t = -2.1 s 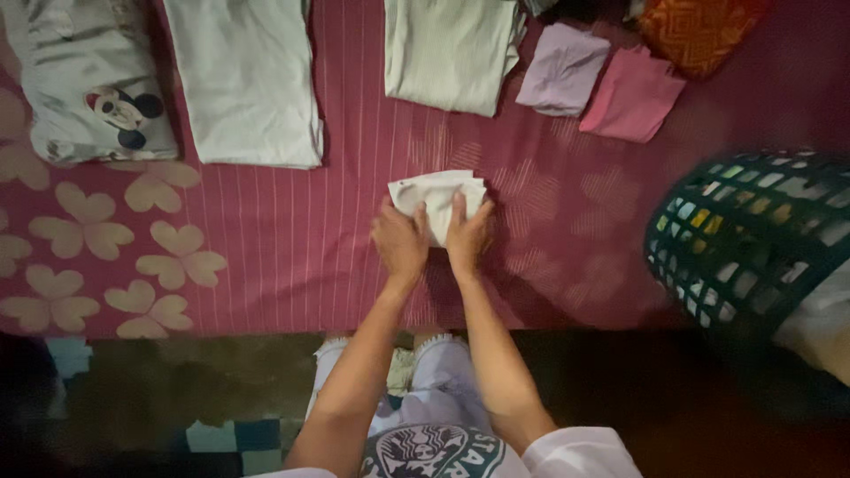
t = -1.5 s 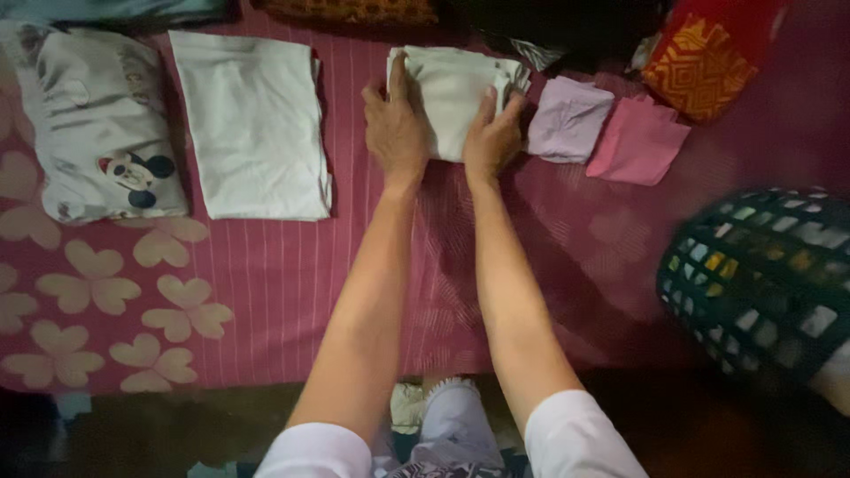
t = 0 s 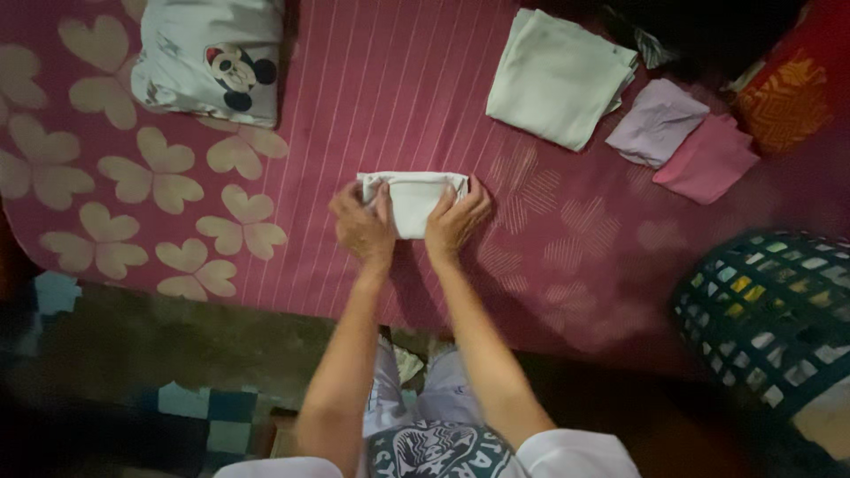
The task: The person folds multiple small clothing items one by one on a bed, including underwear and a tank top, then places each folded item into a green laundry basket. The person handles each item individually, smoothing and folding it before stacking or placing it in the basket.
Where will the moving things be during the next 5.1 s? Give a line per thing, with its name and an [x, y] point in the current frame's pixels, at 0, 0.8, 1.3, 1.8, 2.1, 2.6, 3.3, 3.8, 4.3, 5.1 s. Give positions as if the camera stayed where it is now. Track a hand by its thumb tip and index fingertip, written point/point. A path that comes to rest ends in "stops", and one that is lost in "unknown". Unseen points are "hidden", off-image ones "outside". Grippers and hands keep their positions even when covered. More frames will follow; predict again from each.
larger white cloth: [413, 203] [582, 104] hidden hidden hidden hidden hidden hidden hidden hidden
stack of folded white cloths: [559, 82] [569, 92] [506, 82] outside [334, 10] stops
pale yellow underwear: hidden hidden hidden hidden hidden [798, 362] [759, 304] [800, 369] outside [622, 344]
light blue underwear: hidden hidden hidden hidden hidden hidden hidden hidden outside [663, 443]
left hand: [384, 188]/[356, 187] [562, 67]/[520, 48] [494, 61]/[461, 40] outside [395, 169]/[341, 139] [624, 374]/[637, 336] [766, 440]/[753, 421] [773, 451]/[837, 419] outside [527, 354]/[517, 305]
right hand: [449, 188]/[473, 180] [617, 109]/[644, 111] [540, 89]/[540, 79] [415, 13]/[440, 2] [467, 205]/[488, 175] [557, 333]/[561, 324] [732, 311]/[804, 324] [788, 383]/[794, 378] outside [647, 362]/[640, 359]

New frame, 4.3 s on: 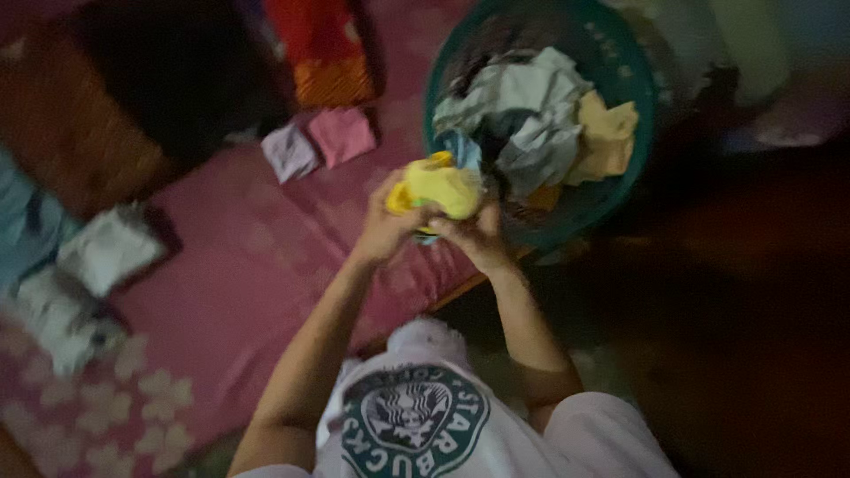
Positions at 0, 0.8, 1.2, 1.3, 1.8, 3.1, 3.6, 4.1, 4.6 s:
pale yellow underwear: [444, 187] [392, 238] [345, 261] [313, 271] [254, 287] [246, 337] [252, 345] [232, 338] [254, 322]
bright yellow briefs with striped waistband: [401, 198] outside stops
light blue underwear: [458, 150] [412, 285] stops
left hand: [430, 205]/[425, 176] [361, 301]/[346, 283] [331, 284]/[342, 273] [303, 290]/[315, 282] [261, 311]/[278, 309] [188, 347]/[247, 335] [140, 345]/[165, 332] [207, 330]/[217, 314] [197, 330]/[193, 308]
right hand: [444, 222]/[450, 187] [405, 232]/[407, 234] [345, 285]/[351, 280] [339, 287]/[345, 283] [276, 319]/[285, 294] [252, 329]/[238, 260] [221, 323]/[239, 325] [243, 344]/[237, 332] [240, 312]/[242, 323]

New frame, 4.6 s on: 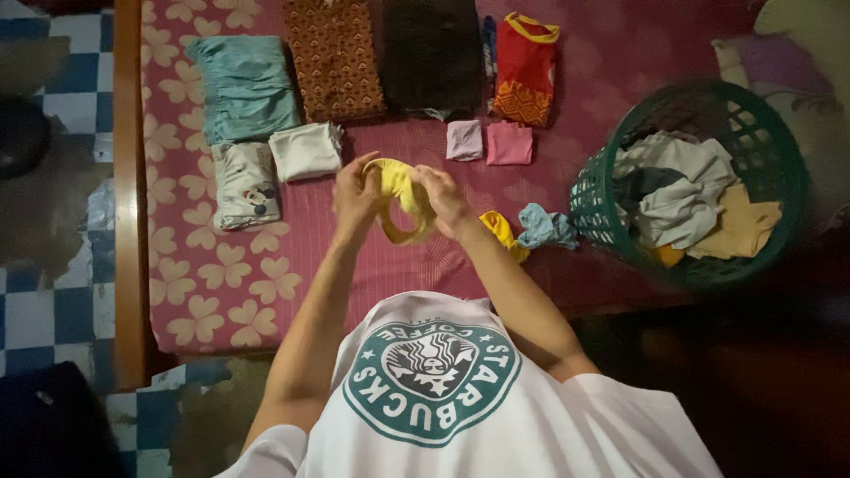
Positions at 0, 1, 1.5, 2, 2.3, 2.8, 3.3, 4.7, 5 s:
pale yellow underwear: [401, 194] [383, 176] [415, 200] [402, 157] [415, 96] [390, 209] [389, 217] [392, 214] [401, 219]
left hand: [372, 170]/[374, 157] [324, 163]/[356, 146] [382, 195]/[372, 208] [366, 173]/[351, 141] [351, 138]/[328, 100] [343, 219]/[340, 209] [341, 210]/[340, 205] [363, 244]/[362, 239] [369, 212]/[366, 207]
right hand: [416, 167]/[408, 178] [452, 167]/[435, 168] [465, 211]/[455, 207] [457, 168]/[459, 145] [457, 133]/[465, 123] [424, 214]/[427, 210] [437, 209]/[440, 204] [430, 240]/[431, 230] [433, 220]/[436, 221]

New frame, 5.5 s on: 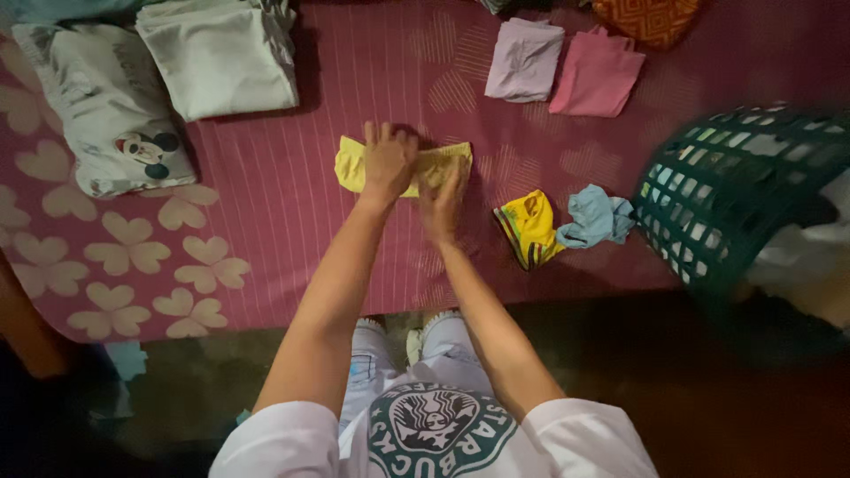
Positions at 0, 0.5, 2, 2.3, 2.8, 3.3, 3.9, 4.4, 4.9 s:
pale yellow underwear: [414, 167] [391, 171] [463, 9] [459, 26] stops
bright yellow briefs with striped waistband: [529, 227] [529, 227] [529, 227] [521, 205] [510, 227] [431, 409] [430, 445] [475, 452] outside
left hand: [411, 150]/[413, 136] [412, 195]/[354, 133] [442, 31]/[414, 1] [446, 112]/[419, 100] [460, 214]/[455, 195] [428, 341]/[402, 256] [428, 400]/[411, 309] [387, 277]/[425, 283] outside/[360, 468]
right hand: [420, 175]/[460, 152] [410, 180]/[410, 164] [576, 196]/[581, 187] [521, 209]/[534, 199] [570, 200]/[551, 193] [448, 376]/[459, 348] [434, 342]/[438, 316] [632, 451]/outside [497, 316]/[500, 269]

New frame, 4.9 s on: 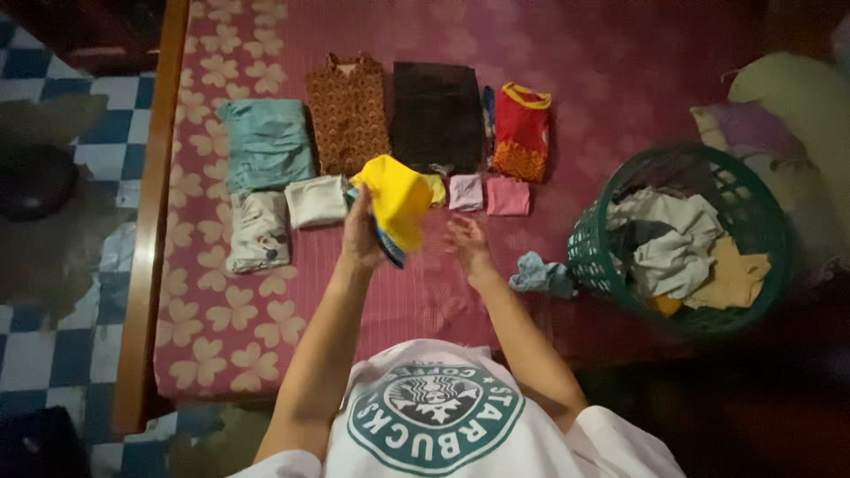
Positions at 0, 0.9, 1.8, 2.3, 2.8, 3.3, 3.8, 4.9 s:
bright yellow briefs with striped waistband: [393, 202] [429, 235] [431, 241] [446, 252] [427, 230] [412, 241] [414, 240] [413, 266]
left hand: [358, 182]/[393, 172] [414, 224]/[404, 190] [379, 201]/[416, 213] [418, 219]/[428, 211] [371, 200]/[372, 206] [387, 227]/[378, 218] [355, 242]/[359, 233] [373, 308]/[376, 306]
right hand: [449, 226]/[450, 220] [439, 184]/[415, 189] [467, 188]/[439, 191] [435, 218]/[426, 225] [508, 195]/[492, 202] [482, 224]/[475, 217] [469, 248]/[470, 249] [456, 302]/[458, 302]

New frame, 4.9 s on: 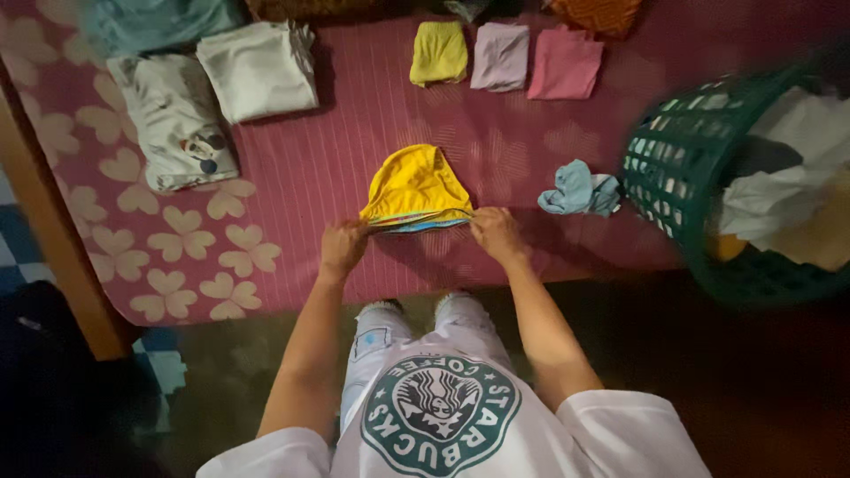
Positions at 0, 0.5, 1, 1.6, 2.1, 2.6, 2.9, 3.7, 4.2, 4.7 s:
bright yellow briefs with striped waistband: [417, 191] [422, 167] [422, 167] [413, 169] [416, 178] [428, 115] [458, 47] [437, 50] stops
light blue underwear: [580, 191] [580, 191] [580, 191] [580, 191] [580, 191] [580, 191] [580, 191] [590, 184] [444, 198] [389, 309]
left hand: [366, 230]/[369, 227] [369, 153]/[363, 137] [437, 147]/[432, 131] [423, 167]/[373, 125] [419, 174]/[416, 160] [421, 95]/[421, 87] [453, 43]/[452, 13] [494, 179]/[499, 117] [439, 175]/[468, 165] [259, 244]/[295, 254]
right hand: [473, 224]/[475, 223] [481, 147]/[488, 129] [444, 154]/[466, 134] [433, 173]/[428, 168] [421, 166]/[418, 149] [438, 112]/[437, 108] [471, 50]/[472, 44] [578, 181]/[581, 179] [487, 206]/[500, 164] [433, 273]/[438, 252]

